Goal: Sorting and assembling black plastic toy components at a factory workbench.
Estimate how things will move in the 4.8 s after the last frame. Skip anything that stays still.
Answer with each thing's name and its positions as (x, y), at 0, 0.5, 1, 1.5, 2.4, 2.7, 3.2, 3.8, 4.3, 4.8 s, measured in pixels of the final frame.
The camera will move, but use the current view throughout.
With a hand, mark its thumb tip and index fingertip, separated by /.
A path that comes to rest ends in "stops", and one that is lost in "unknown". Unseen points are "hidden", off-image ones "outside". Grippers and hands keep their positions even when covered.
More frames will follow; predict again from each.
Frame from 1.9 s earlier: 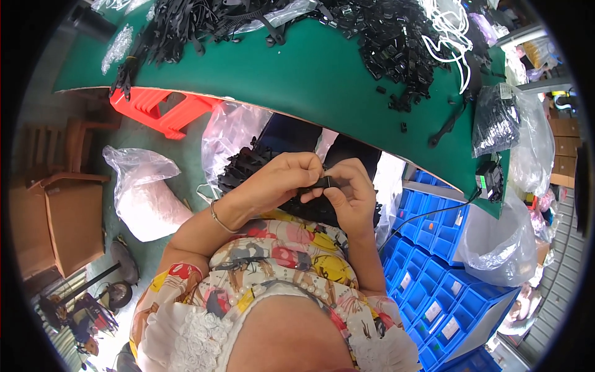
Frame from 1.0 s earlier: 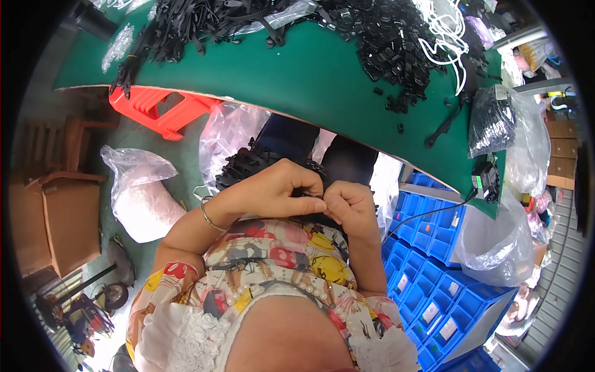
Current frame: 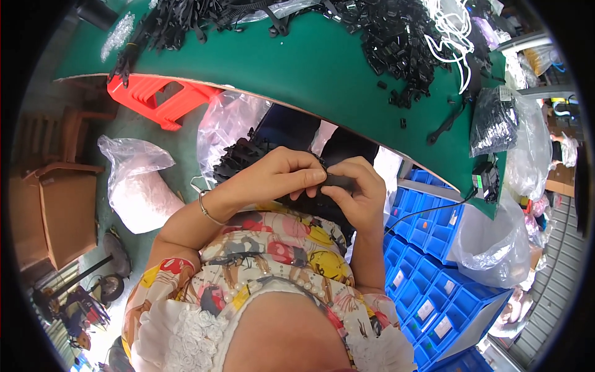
black rubber strap with buckle: (333, 180) (336, 179) (306, 173) hidden hidden hidden hidden hidden hidden hidden
black rubber strap with buckle: (448, 122) (448, 122) (448, 122) (458, 123) (347, 123) (344, 126) (401, 151) (376, 181) (385, 185) (414, 182)
left hand: (323, 176)/(319, 188) (326, 178)/(326, 186) (252, 192)/(266, 172) (252, 161)/(257, 144) (289, 55)/(289, 53) (320, 148)/(324, 140) (370, 107)/(364, 106) (360, 182)/(372, 165) (369, 183)/(369, 183) (397, 124)/(390, 115)
right hand: (322, 190)/(333, 172) (336, 191)/(346, 172) (369, 188)/(371, 178) (464, 110)/(466, 107) (360, 101)/(332, 100) (359, 98)/(343, 85) (396, 132)/(392, 129) (366, 171)/(371, 161) (391, 170)/(365, 160) (426, 169)/(414, 153)

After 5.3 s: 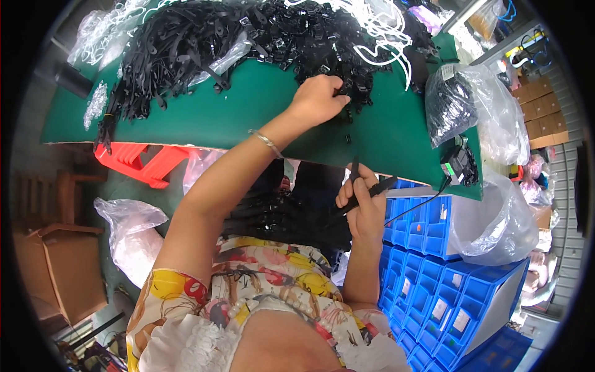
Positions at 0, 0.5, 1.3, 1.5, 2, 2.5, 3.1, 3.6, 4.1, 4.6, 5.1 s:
black rubber strap with buckle: (359, 194) (319, 185) (292, 198) (295, 200) (298, 207) (290, 203) (293, 211) (294, 219) (288, 215) (289, 223) (289, 209)
small black plastic buckle: (338, 92) (304, 186) (284, 192) (291, 198) (288, 202) (279, 204) (285, 210) hidden hidden hidden hidden
left hand: (345, 101)/(335, 96) (299, 181)/(307, 182) (268, 179)/(281, 196) (277, 186)/(286, 202) (282, 203)/(279, 199) (274, 196)/(279, 200) (271, 204)/(269, 209) (275, 204)/(273, 201) (280, 222)/(271, 212) (273, 218)/(272, 230) (272, 209)/(273, 219)
right hand: (359, 177)/(350, 165) (329, 186)/(319, 172) (304, 200)/(296, 190) (302, 200)/(296, 189) (304, 209)/(301, 212) (283, 214)/(287, 196) (288, 214)/(290, 202) (281, 216)/(280, 199) (284, 213)/(285, 218) (289, 223)/(291, 235) (281, 218)/(285, 199)

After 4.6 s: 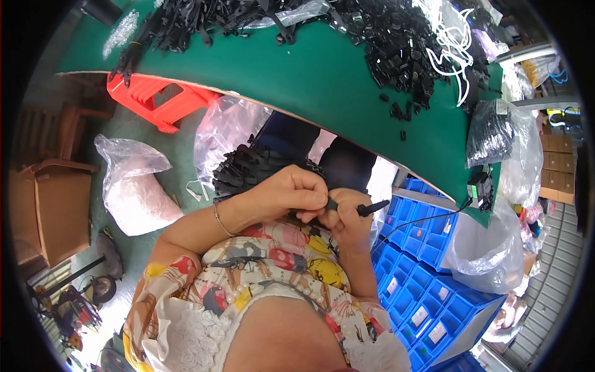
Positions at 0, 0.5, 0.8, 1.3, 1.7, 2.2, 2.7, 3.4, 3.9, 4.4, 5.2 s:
black rubber strap with buckle: (338, 206) (340, 191) (338, 191) (327, 178) (327, 171) (331, 177) (324, 181) (325, 185) stops
small black plastic buckle: hidden hidden hidden (315, 163) (325, 153) (323, 169) (321, 177) (325, 184) (320, 183) hidden hidden
left hand: (326, 197)/(318, 209) (326, 187)/(319, 197) (323, 187)/(319, 199) (300, 148)/(311, 150) (317, 151)/(321, 165) (319, 170)/(319, 179) (311, 171)/(319, 188) (319, 182)/(317, 191) (313, 183)/(315, 183) (314, 176)/(311, 184) (317, 180)/(312, 181)
right hand: (339, 206)/(333, 218) (326, 198)/(338, 179) (327, 199)/(337, 181) (325, 189)/(332, 173) (336, 173)/(339, 158) (341, 182)/(339, 179) (339, 181)/(329, 181) (332, 184)/(326, 184) (352, 195)/(340, 198) (316, 191)/(322, 175) (318, 193)/(325, 176)

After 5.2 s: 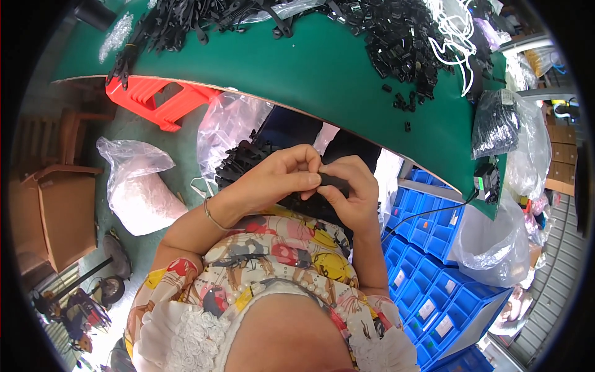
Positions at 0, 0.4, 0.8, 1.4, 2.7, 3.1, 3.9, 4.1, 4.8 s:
black rubber strap with buckle: (329, 180) (331, 181) (323, 183) (329, 198) (324, 191) hidden hidden hidden hidden
bundle of black straps: (292, 201) (292, 201) (292, 201) (292, 201) (292, 201) (311, 190) (315, 208) (337, 205) (357, 197)
left hand: (319, 175)/(315, 176) (322, 175)/(318, 171) (326, 193)/(320, 178) (319, 190)/(316, 203) (265, 191)/(284, 170) (250, 196)/(271, 148) (259, 190)/(295, 156) (278, 183)/(315, 154) (347, 184)/(367, 177)
right hand: (321, 188)/(328, 170) (321, 188)/(328, 169) (332, 183)/(332, 193) (355, 201)/(345, 219) (366, 217)/(371, 198) (336, 219)/(354, 182) (342, 237)/(351, 222) (360, 220)/(373, 212) (355, 212)/(354, 206)

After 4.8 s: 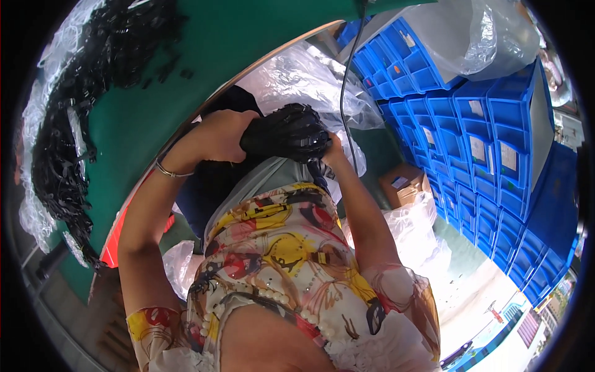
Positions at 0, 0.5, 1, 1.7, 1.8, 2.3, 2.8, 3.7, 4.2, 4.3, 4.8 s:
bundle of black straps: (286, 134) (324, 159) (358, 148) (349, 149) (343, 146) (328, 151) (328, 151) hidden hidden hidden hidden
large clear plastic bag: (302, 93) (302, 93) (302, 93) (302, 93) (302, 93) (326, 101) (316, 102) (243, 135) stops
left hand: (241, 155)/(255, 123) (306, 165)/(308, 152) (332, 161)/(327, 153) (323, 141)/(327, 109) (317, 131)/(324, 98) (329, 121)/(330, 97) (338, 128)/(340, 104) (202, 200)/(205, 200) (228, 199)/(230, 191) (214, 222)/(216, 208) (202, 212)/(189, 202)
right hand: (317, 135)/(313, 130) (350, 130)/(333, 130) (390, 137)/(386, 130) (376, 155)/(390, 153) (370, 159)/(379, 156) (342, 162)/(348, 158) (348, 169)/(362, 159) (270, 181)/(270, 177) (297, 138)/(303, 137) (297, 140)/(305, 140) (267, 166)/(264, 163)

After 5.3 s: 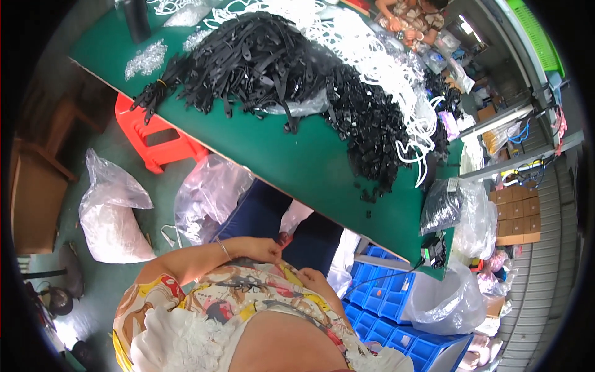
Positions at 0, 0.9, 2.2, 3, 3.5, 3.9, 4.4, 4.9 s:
pinkish clear plastic bag: (210, 197) (210, 197) (193, 183) (192, 173) stops
red plastic stool with cushion: hidden (206, 245) (206, 245) (216, 248) (243, 244) (244, 231) stops
left hand: (279, 265)/(276, 266) (214, 199)/(214, 196) (165, 212)/(171, 209) (197, 254)/(199, 258) (190, 259)/(193, 261) (154, 221)/(158, 220) (223, 136)/(223, 131) (225, 144)/(231, 135)
right hand: (297, 275)/(297, 278) (305, 196)/(305, 189) (255, 174)/(251, 152) (255, 165)/(233, 148) (255, 164)/(232, 148) (260, 165)/(240, 148) (261, 180)/(255, 161) (331, 186)/(335, 177)

